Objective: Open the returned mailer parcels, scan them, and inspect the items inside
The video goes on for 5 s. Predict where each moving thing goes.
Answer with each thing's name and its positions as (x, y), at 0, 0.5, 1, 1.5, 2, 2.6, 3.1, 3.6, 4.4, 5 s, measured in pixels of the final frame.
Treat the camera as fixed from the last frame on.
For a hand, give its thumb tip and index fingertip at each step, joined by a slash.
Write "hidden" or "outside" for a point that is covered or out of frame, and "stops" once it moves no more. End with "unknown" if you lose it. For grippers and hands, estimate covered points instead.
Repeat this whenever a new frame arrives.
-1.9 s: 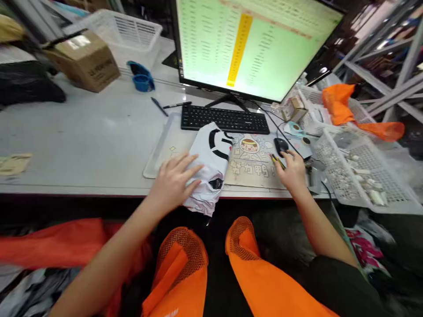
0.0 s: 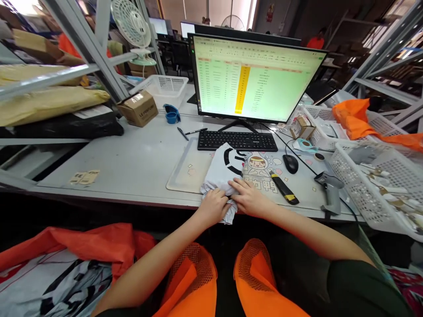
white printed plastic mailer bag: (225, 176) (226, 186) (226, 200) (221, 186) (220, 192) (221, 185) (224, 182) (230, 183) (228, 177) (219, 186)
left hand: (230, 204)/(225, 204) (219, 212)/(218, 217) (208, 239)/(194, 238) (228, 227)/(212, 230) (214, 233)/(199, 240) (207, 195)/(204, 184) (202, 188)/(198, 190) (216, 197)/(210, 195) (221, 206)/(223, 206) (214, 226)/(207, 229)
right hand: (234, 203)/(233, 200) (229, 214)/(226, 208) (245, 217)/(248, 215) (217, 200)/(220, 200) (244, 174)/(248, 180) (233, 177)/(235, 182) (258, 184)/(260, 176) (285, 193)/(285, 183) (227, 193)/(228, 192) (226, 193)/(225, 192)

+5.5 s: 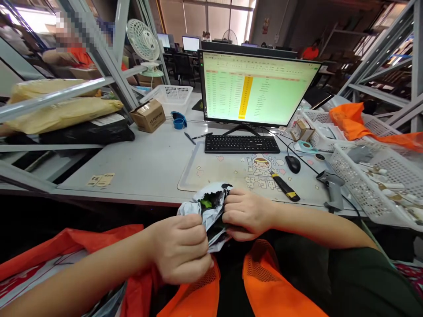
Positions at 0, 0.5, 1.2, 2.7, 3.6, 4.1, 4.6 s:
white printed plastic mailer bag: (210, 210) (217, 210) (242, 195) (247, 184) (248, 189) (243, 180) (248, 177)
black and yellow utility knife: (285, 187) (285, 187) (285, 187) (285, 187) (285, 187) (281, 182) (273, 191)
lime green plastic bag: (207, 203) (220, 204) (241, 187) (250, 182) (250, 183) (236, 169) (243, 171)
left hand: (213, 257)/(204, 259) (215, 234)/(221, 222) (215, 189)/(221, 187) (249, 200)/(251, 192) (244, 206)/(239, 209) (235, 177)/(229, 165) (235, 172)/(236, 172)
right hand: (223, 236)/(223, 228) (226, 216)/(241, 216) (273, 183)/(271, 178) (253, 178)/(255, 186) (271, 214)/(271, 219) (281, 186)/(286, 184) (278, 200)/(272, 185)

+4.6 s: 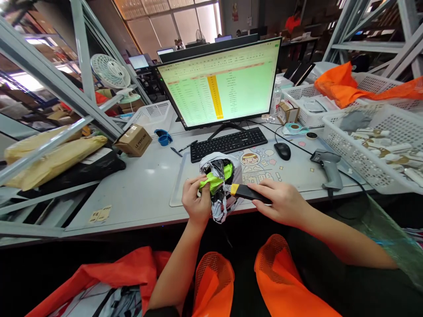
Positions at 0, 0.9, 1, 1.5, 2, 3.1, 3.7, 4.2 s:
white printed plastic mailer bag: (221, 183) (227, 191) (228, 192) (224, 191) (225, 194) (220, 194) (221, 206) (227, 195)
black and yellow utility knife: (247, 193) (282, 161) (277, 166) (286, 169) stops
lime green plastic bag: (215, 179) (217, 186) (216, 187) (219, 197) (229, 208) (218, 206) (217, 224) (219, 191)
pink box with photo print: hidden hidden hidden hidden hidden (223, 192) (223, 217) (223, 196)
left hand: (205, 182)/(207, 181) (207, 190)/(208, 194) (218, 187)/(212, 192) (219, 189)/(218, 194) (228, 219)/(219, 217) (213, 214)/(216, 208) (214, 229)/(214, 237) (220, 205)/(210, 211)
right hand: (255, 201)/(247, 186) (283, 165)/(285, 159) (276, 169)/(278, 162) (229, 198)/(226, 201) (236, 207)/(241, 209) (231, 212)/(227, 208) (227, 210)/(221, 209) (236, 180)/(235, 176)

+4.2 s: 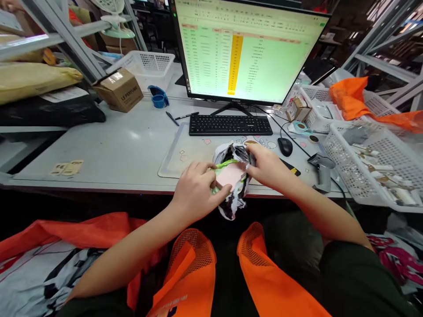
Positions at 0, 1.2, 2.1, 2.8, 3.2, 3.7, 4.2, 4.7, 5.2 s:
white printed plastic mailer bag: (233, 176) (246, 180) (242, 180) (255, 168) (247, 183) (247, 180) (234, 181) (230, 173) (223, 189)
lime green plastic bag: (225, 170) (225, 180) (220, 179) (233, 189) (233, 193) (227, 187) (223, 193) (238, 186) (243, 199)
pink box with photo print: (229, 176) (237, 181) (237, 178) (248, 184) (248, 187) (242, 186) (233, 175) (234, 165) hidden
left hand: (226, 185)/(214, 189) (232, 192)/(234, 171) (260, 157)/(243, 160) (253, 143)/(243, 152) (237, 155)/(236, 158) (233, 159)/(230, 158) (220, 160)/(212, 169) (225, 148)/(223, 158) (230, 174)/(230, 177)
right hand: (244, 163)/(243, 159) (257, 159)/(251, 155) (260, 163)/(258, 157) (253, 157)/(263, 164) (253, 159)/(254, 165) (248, 155)/(251, 157) (245, 153)/(247, 158) (229, 172)/(236, 155) (230, 174)/(235, 169)

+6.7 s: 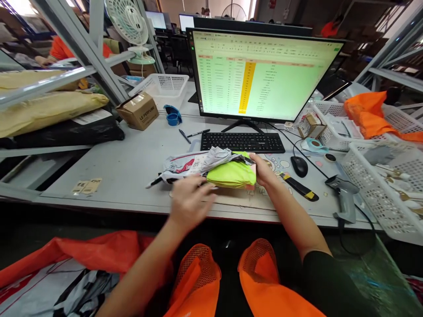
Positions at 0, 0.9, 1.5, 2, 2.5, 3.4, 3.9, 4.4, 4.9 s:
white printed plastic mailer bag: (194, 165) (194, 165) (198, 188) (186, 180) (166, 175) (159, 176) stops
lime green plastic bag: (231, 173) (231, 172) (236, 182) (226, 180) (204, 169) stops
pink box with photo print: (251, 172) (232, 192) (257, 178) (248, 179) (244, 169) (237, 149) (247, 159) (248, 160) (252, 162)
left hand: (209, 190)/(207, 180) (232, 187)/(232, 183) (216, 203)/(205, 211) (202, 193)/(204, 188) (191, 183)/(188, 176) (218, 147)/(211, 132) (229, 159)/(228, 149) (234, 161)/(233, 153) (235, 161)/(238, 153)
right hand: (248, 153)/(246, 158) (234, 174)/(235, 172) (251, 161)/(249, 164) (250, 159)/(249, 163) unknown

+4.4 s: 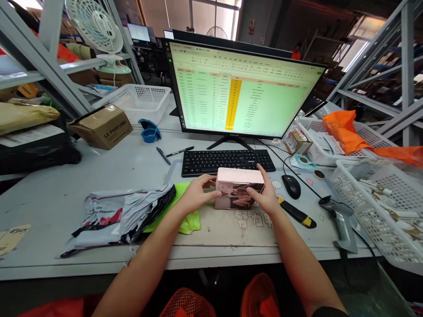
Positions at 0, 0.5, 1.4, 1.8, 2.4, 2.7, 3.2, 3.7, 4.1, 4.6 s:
pink box with photo print: (239, 188) (243, 191) (231, 196) (232, 194) (243, 202) (256, 204) (264, 217) (257, 208) (253, 220) (250, 220)
left hand: (222, 192)/(221, 179) (223, 194)/(226, 179) (230, 204)/(223, 172) (227, 214)/(238, 190) (236, 224)/(241, 191) (238, 212)/(234, 185) (236, 217)/(246, 213) (244, 226)/(237, 188) (228, 188)/(220, 173) (230, 197)/(218, 170)
right hand: (246, 188)/(255, 166) (259, 175)/(252, 171) (247, 192)/(237, 180) (248, 196)/(246, 181) (262, 205)/(258, 179) (286, 223)/(293, 191) (291, 234)/(292, 219) (294, 219)/(297, 221) (298, 258)/(295, 260) (276, 230)/(273, 228)

